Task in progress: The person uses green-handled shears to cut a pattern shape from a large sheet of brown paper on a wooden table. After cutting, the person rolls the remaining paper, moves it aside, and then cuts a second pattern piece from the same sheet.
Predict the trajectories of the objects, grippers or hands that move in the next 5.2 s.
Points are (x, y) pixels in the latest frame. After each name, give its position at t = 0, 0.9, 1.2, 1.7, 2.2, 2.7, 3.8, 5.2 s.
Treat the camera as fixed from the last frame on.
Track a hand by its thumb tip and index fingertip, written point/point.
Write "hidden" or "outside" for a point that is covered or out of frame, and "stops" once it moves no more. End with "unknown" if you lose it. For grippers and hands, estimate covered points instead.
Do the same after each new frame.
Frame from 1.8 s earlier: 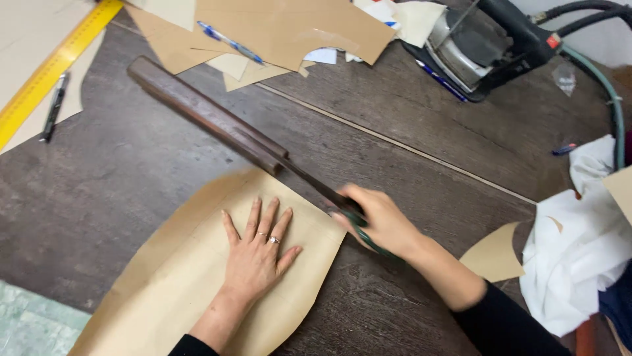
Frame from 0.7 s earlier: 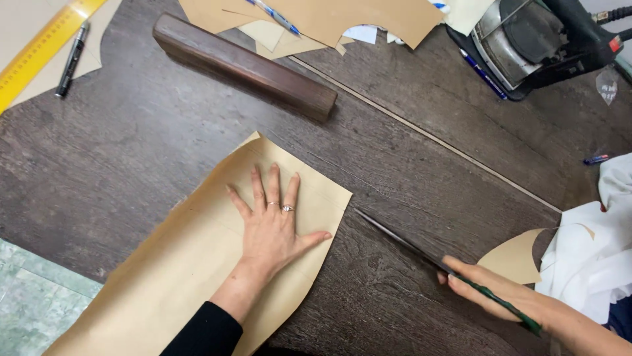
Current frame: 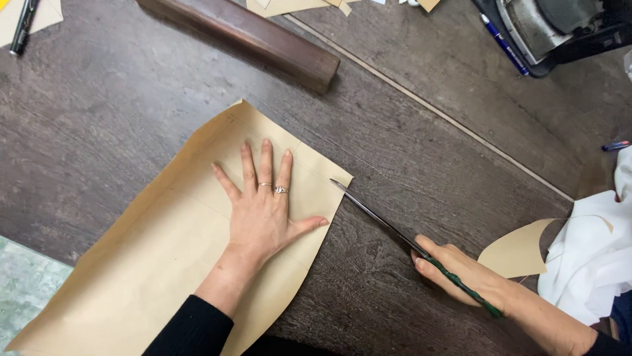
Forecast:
green-handled shears: (413, 245) (414, 244) (414, 244) (415, 244) (416, 243) (405, 236) (402, 232) (376, 213)
left hand: (326, 225)/(289, 152) (327, 225)/(288, 152) (327, 225)/(288, 152) (327, 226)/(289, 152) (326, 226)/(288, 151) (326, 226)/(292, 151) (326, 226)/(289, 150) (327, 226)/(273, 149)
right hand: (415, 261)/(417, 264) (418, 261)/(425, 269) (426, 265)/(416, 242) (416, 259)/(427, 267) (414, 258)/(426, 266) (408, 253)/(411, 250) (402, 248)/(413, 254) (375, 228)/(381, 232)

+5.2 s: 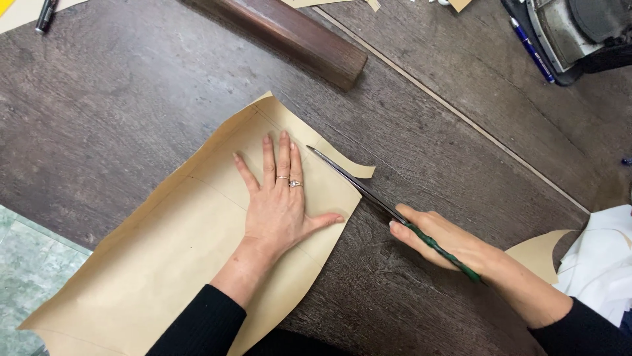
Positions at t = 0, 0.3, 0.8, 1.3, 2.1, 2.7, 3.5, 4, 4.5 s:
green-handled shears: (392, 213) (391, 211) (391, 211) (392, 212) (382, 205) (372, 198) (362, 189) (359, 188) (353, 182)
left hand: (343, 223)/(295, 142) (343, 223)/(294, 144) (344, 223)/(294, 143) (303, 180)/(283, 139) (302, 179)/(265, 118) (300, 175)/(260, 118) (298, 170)/(255, 117) stops
right hand: (391, 228)/(396, 232) (390, 229)/(399, 233) (388, 228)/(403, 237) (389, 221)/(398, 233) (379, 213)/(383, 216) (365, 203)/(378, 223) (350, 189)/(364, 211) (348, 188)/(361, 206) (345, 184)/(359, 206)

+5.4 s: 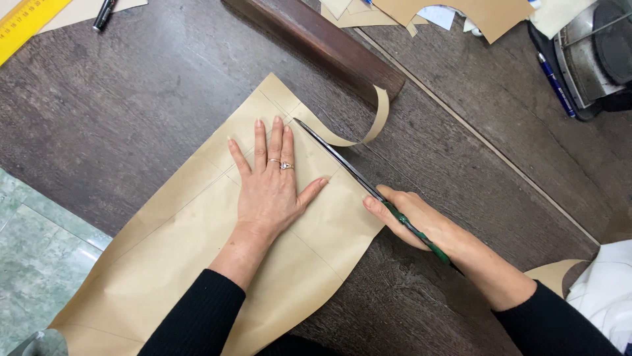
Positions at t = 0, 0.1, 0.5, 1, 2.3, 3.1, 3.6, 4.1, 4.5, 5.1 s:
green-handled shears: (374, 193) (374, 192) (369, 190) (391, 210) (453, 302) (459, 296) (439, 275) (440, 267) stops
large brown pattern paper sheet: (222, 242) (222, 242) (222, 241) (210, 243) (199, 166) (194, 162) (195, 161) (198, 168) stops
left hand: (329, 181)/(288, 126) (329, 181)/(288, 126) (330, 181)/(288, 126) (329, 188)/(298, 133) (364, 266)/(370, 198) (306, 339)/(331, 264) (312, 248)/(345, 171) (320, 251)/(341, 165) stops
right hand: (367, 194)/(379, 218) (367, 193)/(379, 217) (360, 183)/(374, 208) (384, 214)/(389, 234) (467, 309)/(444, 330) (468, 303)/(452, 322) (448, 292)/(435, 292) (443, 284)/(446, 292) (440, 283)/(434, 287) (440, 285)/(437, 288)

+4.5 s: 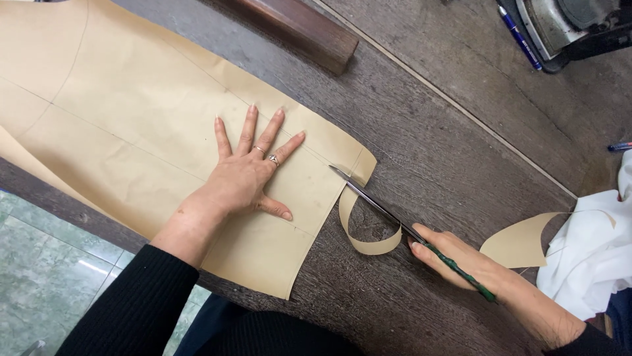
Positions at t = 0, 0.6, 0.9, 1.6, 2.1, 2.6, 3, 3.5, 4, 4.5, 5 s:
green-handled shears: (410, 232) (410, 232) (409, 232) (412, 231) (401, 221) (400, 220) (389, 212) (387, 210) (378, 204) (370, 198) (364, 193)
left hand: (289, 225)/(302, 135) (289, 225)/(302, 135) (289, 225)/(302, 135) (289, 225)/(302, 135) (290, 225)/(299, 130) (293, 226)/(293, 127) (293, 227)/(287, 124) (294, 226)/(280, 121) (293, 227)/(276, 120) (277, 178)/(257, 102) (278, 175)/(255, 101)
right hand: (411, 246)/(408, 252) (411, 248)/(411, 253) (411, 246)/(417, 254) (411, 244)/(419, 251) (400, 235)/(412, 246) (402, 225)/(392, 234) (391, 217)/(390, 235) (386, 213)/(388, 233) (375, 208)/(384, 229) (367, 204)/(381, 225) (360, 198)/(375, 220)

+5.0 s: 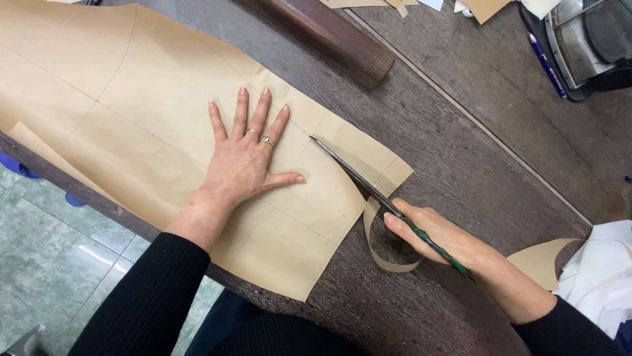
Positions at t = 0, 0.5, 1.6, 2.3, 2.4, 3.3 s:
green-handled shears: (389, 206) (390, 207) (379, 197) (369, 190) (369, 190) (358, 179)
left hand: (306, 183)/(289, 109) (306, 181)/(288, 108) (307, 182)/(279, 103) (302, 159)/(268, 99) stops
right hand: (386, 211)/(397, 233) (386, 211)/(397, 233) (374, 203)/(379, 210) (364, 193)/(373, 215) (364, 191)/(371, 213) (350, 183)/(366, 204)

